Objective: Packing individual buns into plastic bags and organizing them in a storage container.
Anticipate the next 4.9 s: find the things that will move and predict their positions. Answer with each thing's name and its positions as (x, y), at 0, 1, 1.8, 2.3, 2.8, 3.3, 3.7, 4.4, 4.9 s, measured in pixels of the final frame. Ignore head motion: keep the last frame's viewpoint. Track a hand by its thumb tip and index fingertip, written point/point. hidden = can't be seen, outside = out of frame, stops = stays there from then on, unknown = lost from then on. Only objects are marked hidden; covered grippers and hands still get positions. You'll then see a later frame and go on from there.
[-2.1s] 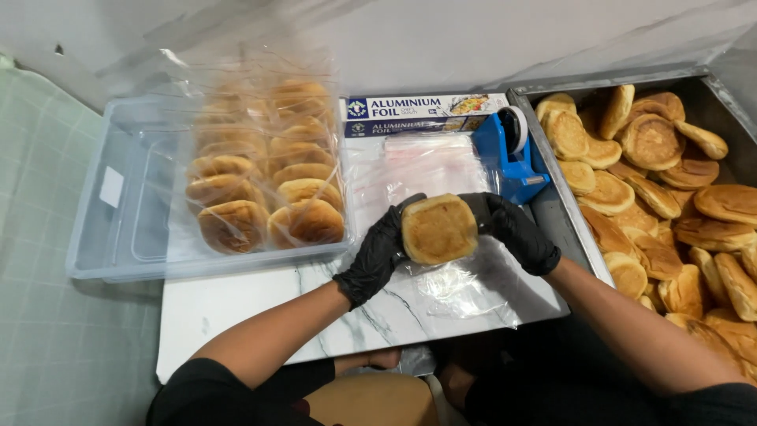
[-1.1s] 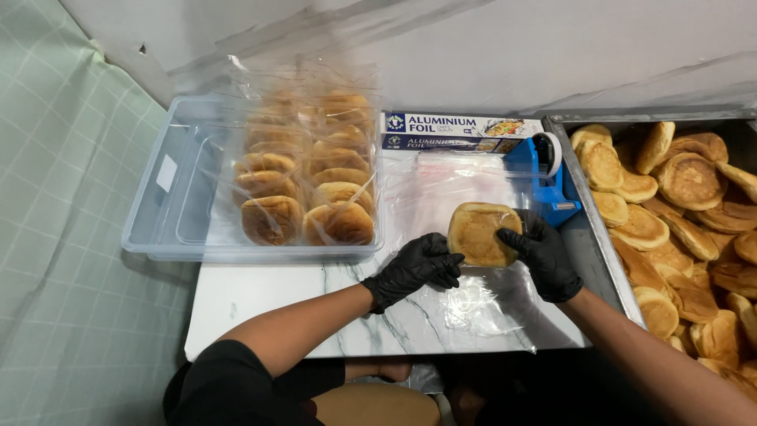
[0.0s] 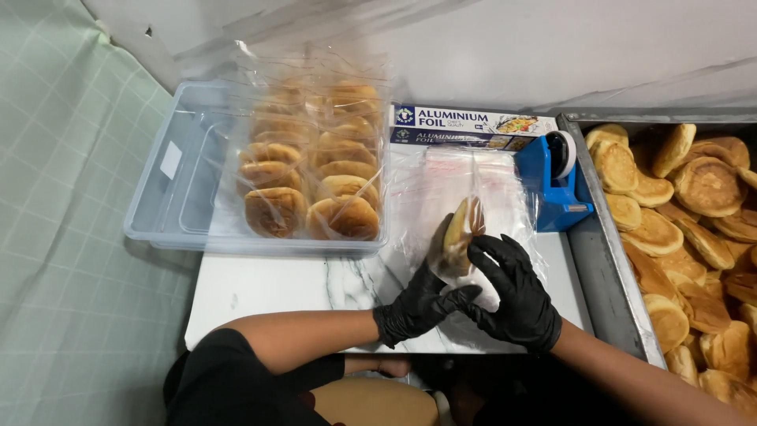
golden bun in clear plastic bag: (461, 237) (443, 304) (264, 209) (267, 217) stops
clear plastic bag: hidden hidden hidden hidden hidden hidden (478, 250) (474, 249) (479, 272)
left hand: (477, 285)/(450, 210) (431, 309)/(443, 274) (247, 218)/(249, 189) (237, 231)/(228, 217) (199, 178)/(165, 149) (454, 233)/(453, 193) (443, 227)/(455, 208) (461, 224)/(430, 174) (465, 232)/(463, 220)
right hand: (455, 298)/(469, 249) (562, 208)/(566, 188) (535, 229)/(530, 206) (530, 230)/(527, 207) (530, 227)/(530, 205) (490, 254)/(485, 224) (499, 237)/(499, 212) (526, 215)/(525, 202) (502, 230)/(502, 221)

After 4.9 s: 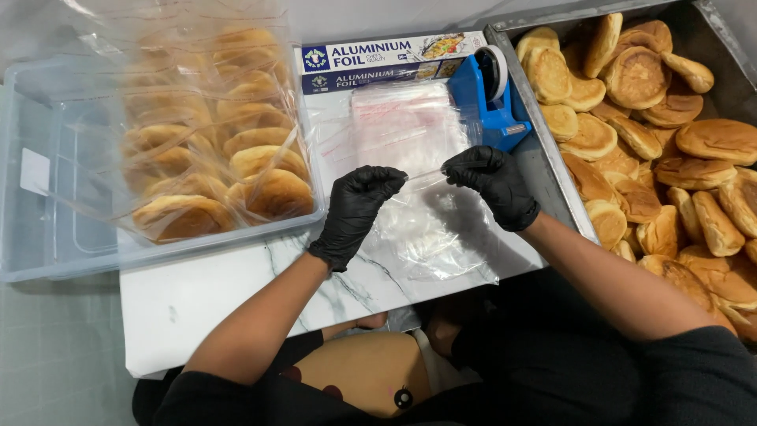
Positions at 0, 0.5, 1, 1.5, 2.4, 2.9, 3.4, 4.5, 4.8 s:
clear plastic bag: (428, 222) (429, 230) (432, 231) (432, 227) (430, 226) (433, 227) (442, 230) (428, 229) (430, 226)
left hand: (406, 184)/(401, 172) (407, 189)/(399, 181) (411, 187)/(413, 188) (410, 192)/(403, 176) (398, 179)/(388, 184) (421, 201)/(432, 185) (433, 233)/(439, 205) (403, 185)/(402, 191) (383, 176)/(381, 184)
right hand: (445, 172)/(443, 162) (438, 180)/(437, 171) (439, 178)/(441, 162) (441, 174)/(446, 166) (446, 170)/(456, 143) (433, 227)/(433, 144) (442, 182)/(435, 154) (441, 175)/(445, 174) (455, 168)/(452, 170)

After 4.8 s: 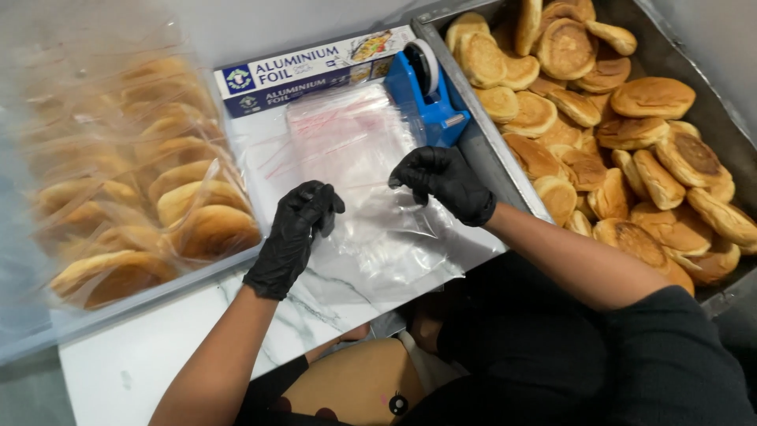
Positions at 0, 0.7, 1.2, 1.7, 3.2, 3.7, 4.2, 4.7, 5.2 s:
browned round bun: (529, 24) (529, 24) (533, 5) (572, 56) (380, 168) (380, 172) (383, 193) (380, 219) (368, 248)
clear plastic bag: (384, 234) (404, 234) (409, 226) (406, 228) (401, 232) (395, 232) (391, 236) (389, 232) (376, 250)
left hand: (328, 191)/(327, 199) (350, 208)/(360, 212) (358, 214)/(365, 213) (360, 214)/(369, 212) (364, 208)/(364, 212) (355, 202)/(354, 204) (352, 198)/(349, 196) stops
right hand: (397, 172)/(395, 174) (552, 9)/(557, 1) (514, 20)/(522, 15) (571, 55)/(589, 12) (394, 178)/(392, 103) (392, 221)/(390, 153) (391, 184)/(382, 160) (384, 195)/(371, 180) (378, 239)/(357, 205)

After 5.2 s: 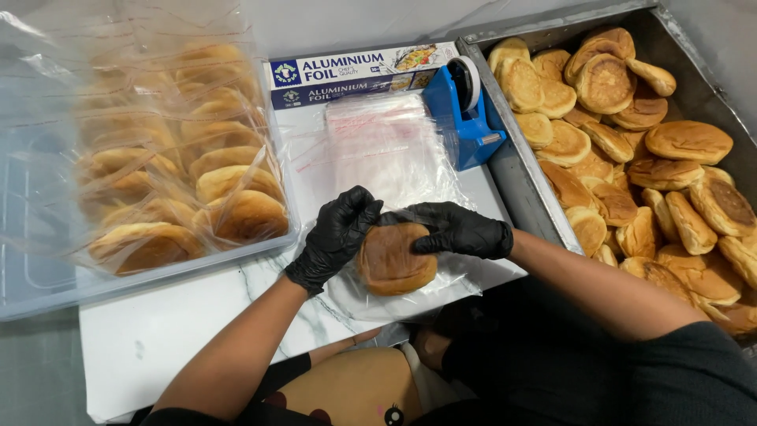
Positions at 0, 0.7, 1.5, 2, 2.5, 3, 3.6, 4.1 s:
browned round bun: (396, 257) (398, 184) (383, 198) (384, 196) (386, 196) (385, 202) (372, 197) (384, 213)
clear plastic bag: (402, 260) (398, 191) (389, 198) (390, 196) (386, 198) (387, 202) (387, 191) (398, 209)
left hand: (381, 204)/(379, 206) (387, 199)/(378, 169) (379, 188)/(373, 171) (363, 182)/(372, 174) (343, 170)/(365, 154) (341, 161)/(374, 165) (365, 196)/(366, 176) (378, 199)/(379, 169)
right hand: (407, 250)/(390, 213) (419, 189)/(430, 138) (425, 185)/(421, 175) (435, 175)/(427, 175) (420, 181)/(424, 177) (419, 194)/(423, 186) (434, 182)/(427, 176) (428, 186)/(419, 169)

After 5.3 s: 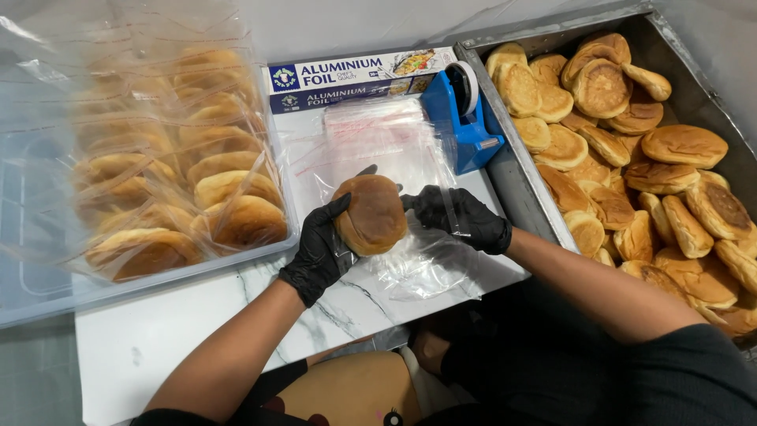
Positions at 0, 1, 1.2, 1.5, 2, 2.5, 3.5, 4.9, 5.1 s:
browned round bun: (369, 214) (367, 219) (367, 220) (367, 220) (367, 220) (366, 220) (372, 220) (385, 197) (387, 200)
clear plastic bag: (390, 214) (391, 220) (390, 220) (390, 220) (390, 220) (390, 220) (396, 218) (404, 182) (405, 181)
left hand: (350, 177)/(375, 176) (345, 177)/(380, 173) (344, 178)/(378, 173) (346, 178)/(378, 174) (348, 179)/(379, 175) (350, 178)/(379, 174) (369, 195)/(381, 194) (364, 190)/(371, 182) (370, 204)/(377, 187)
right hand: (422, 220)/(414, 208) (411, 222)/(401, 211) (410, 222)/(399, 208) (410, 226)/(398, 204) (413, 229)/(397, 197) (411, 229)/(396, 188) (413, 228)/(397, 190) (470, 188)/(456, 155) (472, 167)/(465, 177)

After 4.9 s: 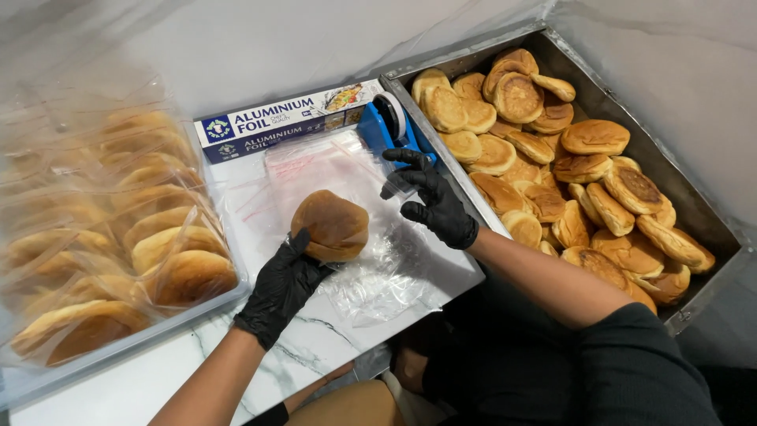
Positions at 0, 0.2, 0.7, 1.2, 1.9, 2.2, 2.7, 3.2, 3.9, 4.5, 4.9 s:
browned round bun: (330, 226) (332, 229) (337, 226) (332, 224) (366, 218) (363, 240) (361, 240) (370, 229) (368, 232) (337, 226) (324, 218)
clear plastic bag: (343, 209) (344, 209) (347, 200) (336, 200) (363, 197) (362, 227) (361, 230) (366, 207) (358, 210) (329, 207) (318, 199)
left hand: (307, 223)/(315, 213) (316, 235)/(321, 218) (309, 237)/(319, 220) (328, 238)/(316, 212) (326, 231)/(331, 209) (351, 250)/(334, 210) (348, 230)/(348, 216) (340, 245)/(327, 205) (336, 249)/(318, 211) (325, 238)/(322, 221) (321, 225)/(307, 208)
right hand: (399, 207)/(384, 177) (400, 187)/(397, 196) (409, 174)/(402, 190) (378, 197)/(366, 181) (399, 162)/(383, 164) (383, 187)/(366, 194) (378, 188)/(364, 194) (382, 182)/(372, 181) (394, 174)/(377, 179) (372, 206)/(368, 198) (373, 205)/(369, 194)

